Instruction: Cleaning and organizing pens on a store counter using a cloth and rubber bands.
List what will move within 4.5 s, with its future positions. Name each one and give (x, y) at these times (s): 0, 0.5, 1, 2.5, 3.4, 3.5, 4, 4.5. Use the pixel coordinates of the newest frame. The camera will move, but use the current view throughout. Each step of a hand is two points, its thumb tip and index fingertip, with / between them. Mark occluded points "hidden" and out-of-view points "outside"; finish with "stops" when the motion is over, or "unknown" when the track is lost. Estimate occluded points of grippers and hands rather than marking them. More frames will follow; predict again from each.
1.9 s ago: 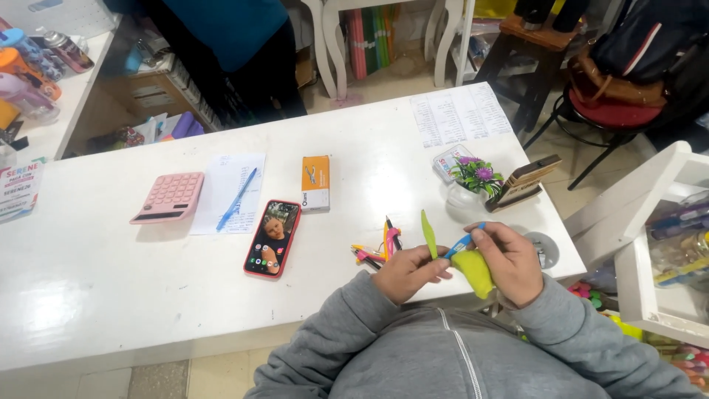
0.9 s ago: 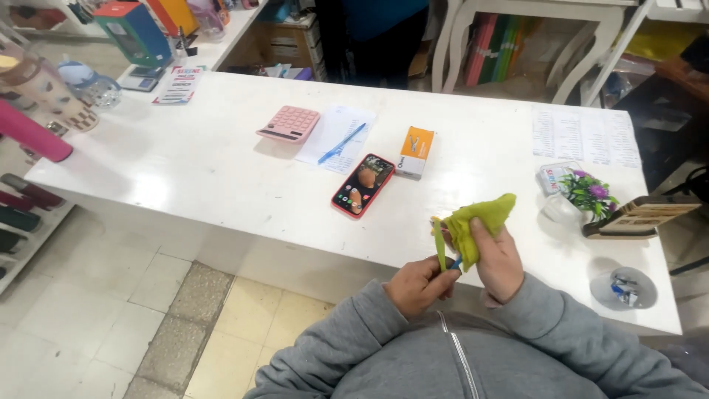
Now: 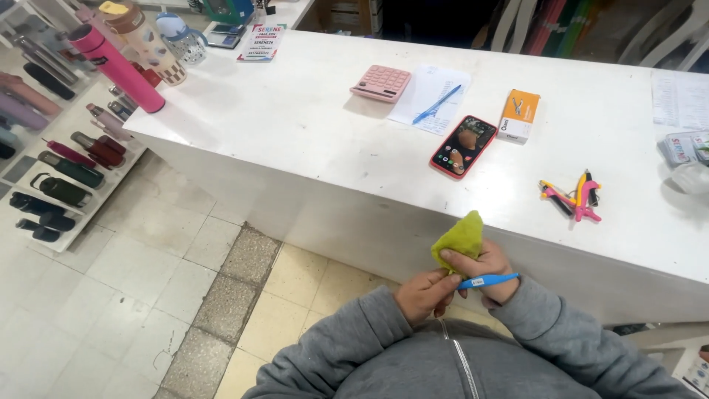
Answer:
lime green cloth: (460, 238) (530, 215) (571, 258) (581, 265) (594, 265) (592, 264) (595, 254) (595, 245)
blue and green drawing compass: (479, 282) (471, 244) (667, 228) (630, 126) (673, 73) stops
pink and yellow drawing compass: (561, 202) (561, 202) (561, 202) (561, 202) (578, 210) (578, 210) (587, 196) (599, 198)
pink and yellow drawing compass: (585, 196) (585, 196) (585, 196) (640, 174) outside stops
left hand: (456, 277)/(463, 296) (442, 254)/(455, 260) (536, 255)/(539, 282) (532, 209)/(521, 212) (561, 208)/(576, 196) (560, 205)/(574, 192) (585, 193)/(598, 153) (587, 196)/(589, 193)
right hand: (450, 250)/(443, 251) (543, 200)/(515, 206) (550, 284)/(528, 221) (563, 234)/(576, 239) (582, 230)/(584, 219) (580, 231)/(584, 224) (584, 221)/(583, 221) (593, 213)/(583, 218)

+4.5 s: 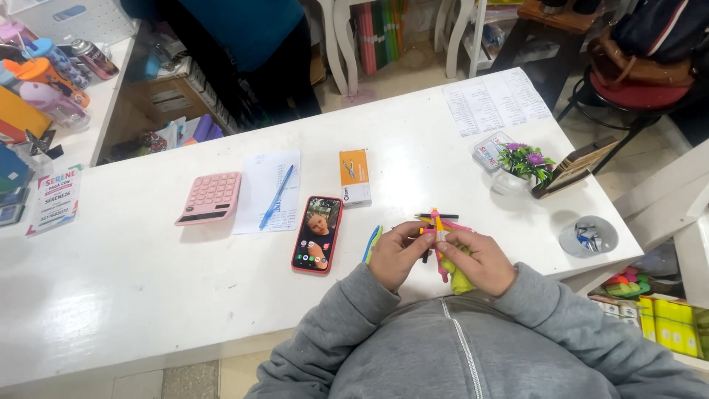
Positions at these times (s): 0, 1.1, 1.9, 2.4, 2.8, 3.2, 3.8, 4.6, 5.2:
lime green cloth: (458, 278) (470, 218) (451, 236) (487, 223) (467, 236) (449, 258) (468, 232) (460, 241) (464, 237)
pink and yellow drawing compass: (439, 236) (435, 240) (455, 259) (450, 238) (440, 230) (428, 230) (413, 260) (398, 240) (398, 240)
pink and yellow drawing compass: (452, 223) (452, 223) (452, 223) (452, 223) (452, 223) (452, 223) (452, 223) (420, 215) (440, 245)
left hand: (429, 238)/(431, 227) (423, 236)/(422, 228) (426, 234)/(432, 226) (418, 233)/(421, 224) (419, 237)/(417, 230) (423, 239)/(423, 233) (410, 240)/(403, 232) (431, 234)/(438, 224) (438, 245)/(443, 245)
right hand: (442, 249)/(439, 254) (469, 217)/(453, 217) (449, 244)/(438, 240) (473, 222)/(464, 208) (449, 250)/(458, 205) (451, 266)/(438, 226) (467, 243)/(473, 231) (444, 247)/(448, 236) (455, 236)/(449, 235)

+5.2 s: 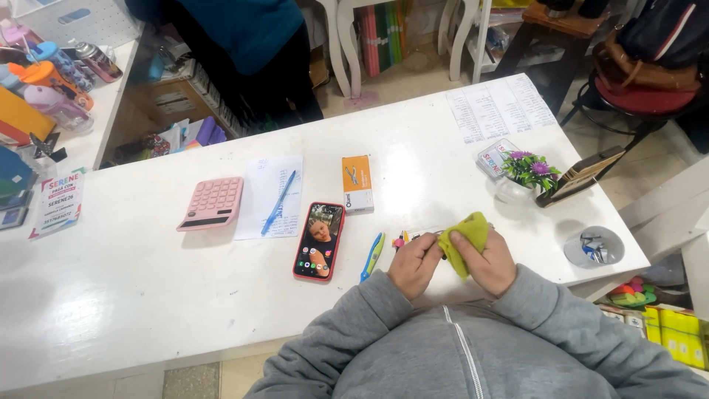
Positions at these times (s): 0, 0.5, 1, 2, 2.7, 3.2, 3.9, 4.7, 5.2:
lime green cloth: (465, 238) (478, 249) (470, 239) (469, 245) (465, 249) (448, 256) (436, 243) (460, 196) (460, 196)
blue and green drawing compass: (372, 256) (372, 256) (372, 256) (372, 256) (372, 256) (372, 256) (385, 251) (395, 248) (405, 243)
pink and yellow drawing compass: (400, 241) (400, 241) (400, 241) (400, 241) (400, 241) (400, 241) (400, 241) (411, 268) (400, 253)
pink and yellow drawing compass: (442, 244) (445, 253) (451, 228) (445, 251) (442, 237) (428, 228) (395, 251) (405, 258) (393, 243)
left hand: (439, 246)/(445, 246) (434, 244)/(440, 271) (444, 258)/(445, 256) (441, 249)/(444, 234) (437, 245)/(439, 235) (424, 235)/(428, 228) (399, 241)/(385, 233) (399, 249)/(396, 242) (407, 242)/(412, 242)
right hand: (456, 237)/(450, 236) (468, 246)/(460, 230) (456, 240)/(452, 220) (457, 245)/(452, 233) (456, 241)/(447, 225) (436, 259)/(434, 249) (440, 245)/(439, 232) (416, 274)/(413, 259) (417, 272)/(408, 251)

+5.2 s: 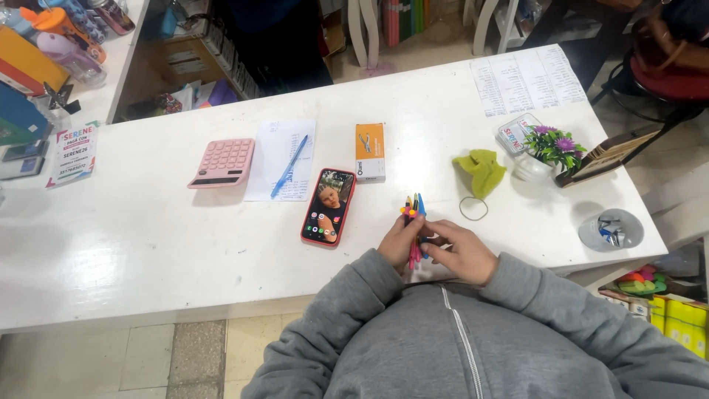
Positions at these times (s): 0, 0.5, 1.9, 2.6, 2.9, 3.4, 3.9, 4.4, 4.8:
blue and green drawing compass: (420, 216) (418, 225) (455, 229) (447, 212) (444, 209) (451, 207) (428, 189) (388, 182) (439, 205)
pink and yellow drawing compass: (412, 227) (408, 221) (442, 242) (437, 228) (434, 211) (431, 222) (413, 201) (393, 199) (426, 219)
pink and yellow drawing compass: (408, 215) (411, 212) (446, 236) (435, 222) (437, 207) (436, 215) (410, 197) (384, 201) (426, 215)
thin rubber band: (473, 207) (469, 206) (443, 242) (437, 228) (430, 223) (429, 227) (437, 224) (438, 215) (452, 229)
left hand: (419, 216)/(425, 217) (436, 223)/(423, 225) (449, 258)/(434, 235) (452, 249)/(432, 210) (445, 239)/(419, 191) (448, 244)/(441, 228) (429, 225)/(427, 220) (413, 210)/(407, 208) (424, 227)/(419, 214)
right hand: (428, 248)/(420, 226) (467, 220)/(473, 216) (450, 262)/(442, 230) (443, 256)/(442, 211) (430, 229)/(434, 207) (437, 222)/(438, 206) (450, 238)/(448, 241) (504, 215)/(473, 231) (448, 256)/(448, 186)

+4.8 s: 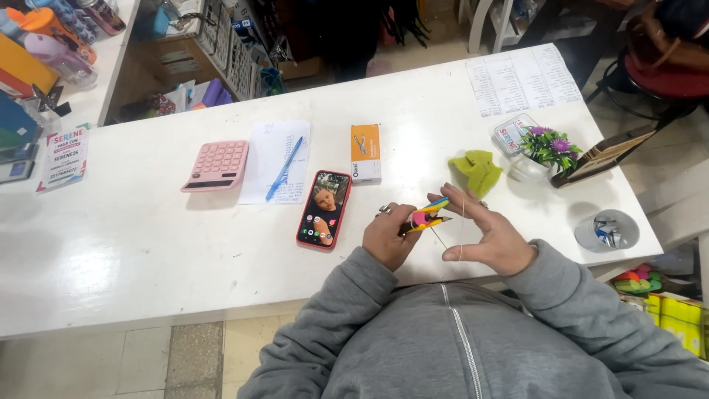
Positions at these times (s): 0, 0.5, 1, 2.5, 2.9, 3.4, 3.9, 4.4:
blue and green drawing compass: (434, 205) (444, 213) (465, 257) (443, 213) (434, 198) (429, 197) (413, 197) (440, 202)
pink and yellow drawing compass: (422, 221) (434, 224) (450, 259) (425, 227) (421, 215) (419, 215) (408, 218) (427, 217)
pink and yellow drawing compass: (422, 215) (438, 219) (455, 256) (427, 221) (418, 208) (416, 210) (405, 212) (429, 211)
thin rubber band: (449, 229) (453, 216) (446, 244) (442, 231) (434, 227) (446, 231) (445, 210) (451, 214)
left hand: (420, 227)/(415, 214) (415, 225)/(410, 218) (429, 243)/(429, 239) (429, 241)/(428, 231) (431, 238)/(431, 230) (433, 231)/(434, 216) (424, 222)/(420, 217) (420, 226)/(415, 209)
right hand: (445, 257)/(443, 187) (447, 231)/(444, 191) (447, 242)/(443, 239) (464, 241)/(453, 241) (462, 254)/(455, 248) (470, 255)/(468, 267) (476, 202)/(447, 192) (451, 230)/(447, 187)

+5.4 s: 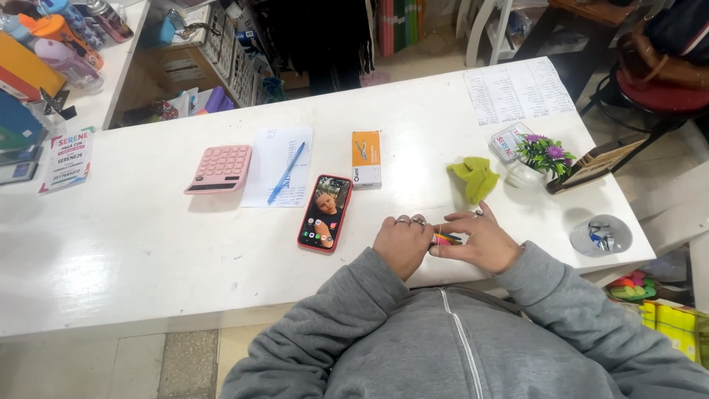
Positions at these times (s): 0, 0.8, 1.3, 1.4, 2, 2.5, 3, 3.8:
blue and green drawing compass: (452, 238) (459, 224) (435, 202) (436, 202) (457, 216) (472, 278) (629, 329) outside
pink and yellow drawing compass: (442, 239) (440, 235) (427, 220) (428, 221) (440, 231) (488, 264) (667, 334) outside
pink and yellow drawing compass: (445, 237) (441, 229) (426, 213) (427, 213) (441, 223) (496, 260) (675, 331) outside
thin rubber band: (438, 236) (434, 237) (430, 226) (430, 226) (436, 234) (489, 268) (661, 333) outside
left hand: (422, 240)/(421, 234) (435, 245)/(434, 231) (436, 240)/(431, 228) (438, 241)/(433, 229) (432, 250)/(440, 235) (463, 244)/(483, 262) (619, 311)/(623, 305) outside
right hand: (436, 257)/(438, 235) (458, 207)/(435, 240) (454, 231)/(444, 225) (453, 232)/(449, 225) (457, 234)/(456, 212) (516, 267)/(502, 255) (693, 353)/(690, 330) outside

